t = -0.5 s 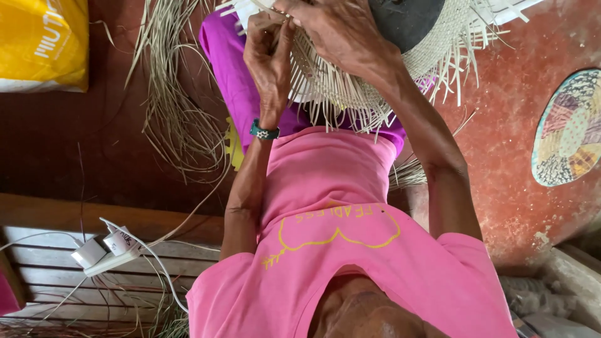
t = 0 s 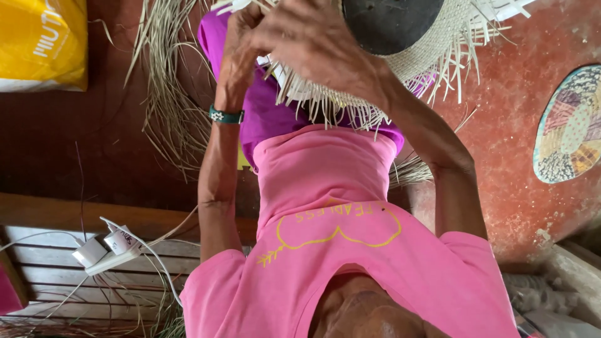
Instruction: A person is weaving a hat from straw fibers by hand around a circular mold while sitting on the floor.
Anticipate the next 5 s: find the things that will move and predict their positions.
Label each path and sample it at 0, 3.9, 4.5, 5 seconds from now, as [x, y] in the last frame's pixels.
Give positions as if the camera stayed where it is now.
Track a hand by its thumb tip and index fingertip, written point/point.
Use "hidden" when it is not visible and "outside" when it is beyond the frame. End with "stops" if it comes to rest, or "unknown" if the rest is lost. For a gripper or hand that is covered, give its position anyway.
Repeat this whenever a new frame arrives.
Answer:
left hand: [281, 21]/[277, 21] [281, 19]/[288, 25] [285, 21]/[283, 20] [275, 18]/[275, 10]
right hand: [269, 46]/[262, 43] [312, 8]/[301, 1] [311, 18]/[280, 0] [264, 40]/[262, 46]

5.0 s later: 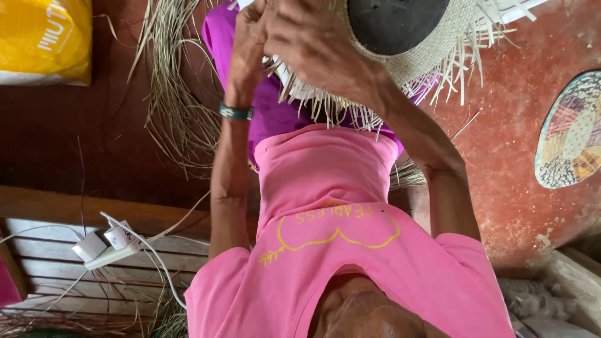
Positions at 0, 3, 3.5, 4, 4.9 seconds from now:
left hand: [281, 14]/[282, 6] [288, 14]/[287, 27] [288, 9]/[287, 22] [289, 13]/[284, 28] [297, 14]/[285, 11]
right hand: [270, 36]/[268, 43] outside unknown

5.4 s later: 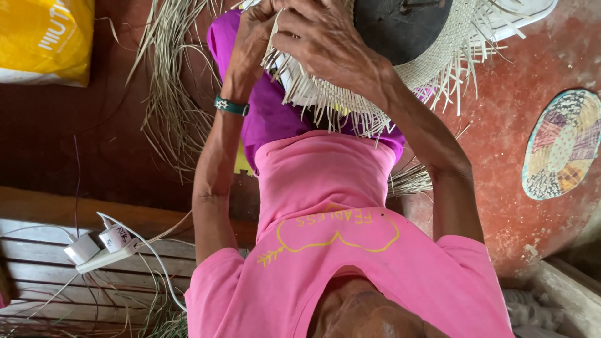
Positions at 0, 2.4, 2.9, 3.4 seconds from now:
left hand: [291, 15]/[293, 7] [291, 24]/[288, 27] [289, 19]/[290, 14] [286, 22]/[288, 21]

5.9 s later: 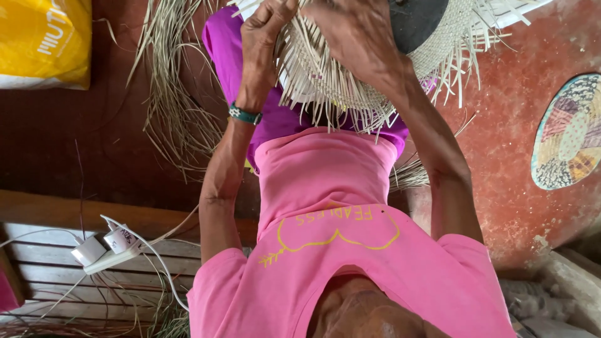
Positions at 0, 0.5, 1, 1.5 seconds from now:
left hand: [287, 9]/[285, 22] [297, 10]/[287, 17] [262, 15]/[267, 9] [283, 10]/[288, 10]
right hand: [320, 16]/[308, 16] [315, 4]/[311, 4] unknown

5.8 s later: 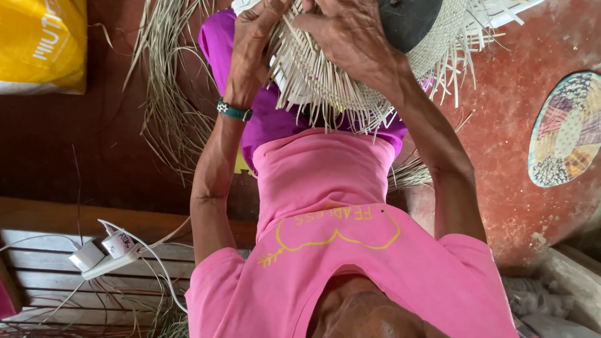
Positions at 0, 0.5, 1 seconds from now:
left hand: [279, 8]/[284, 15] [282, 9]/[274, 27] [277, 2]/[275, 6]
right hand: [312, 15]/[303, 23] [309, 8]/[295, 3] [278, 16]/[274, 25]

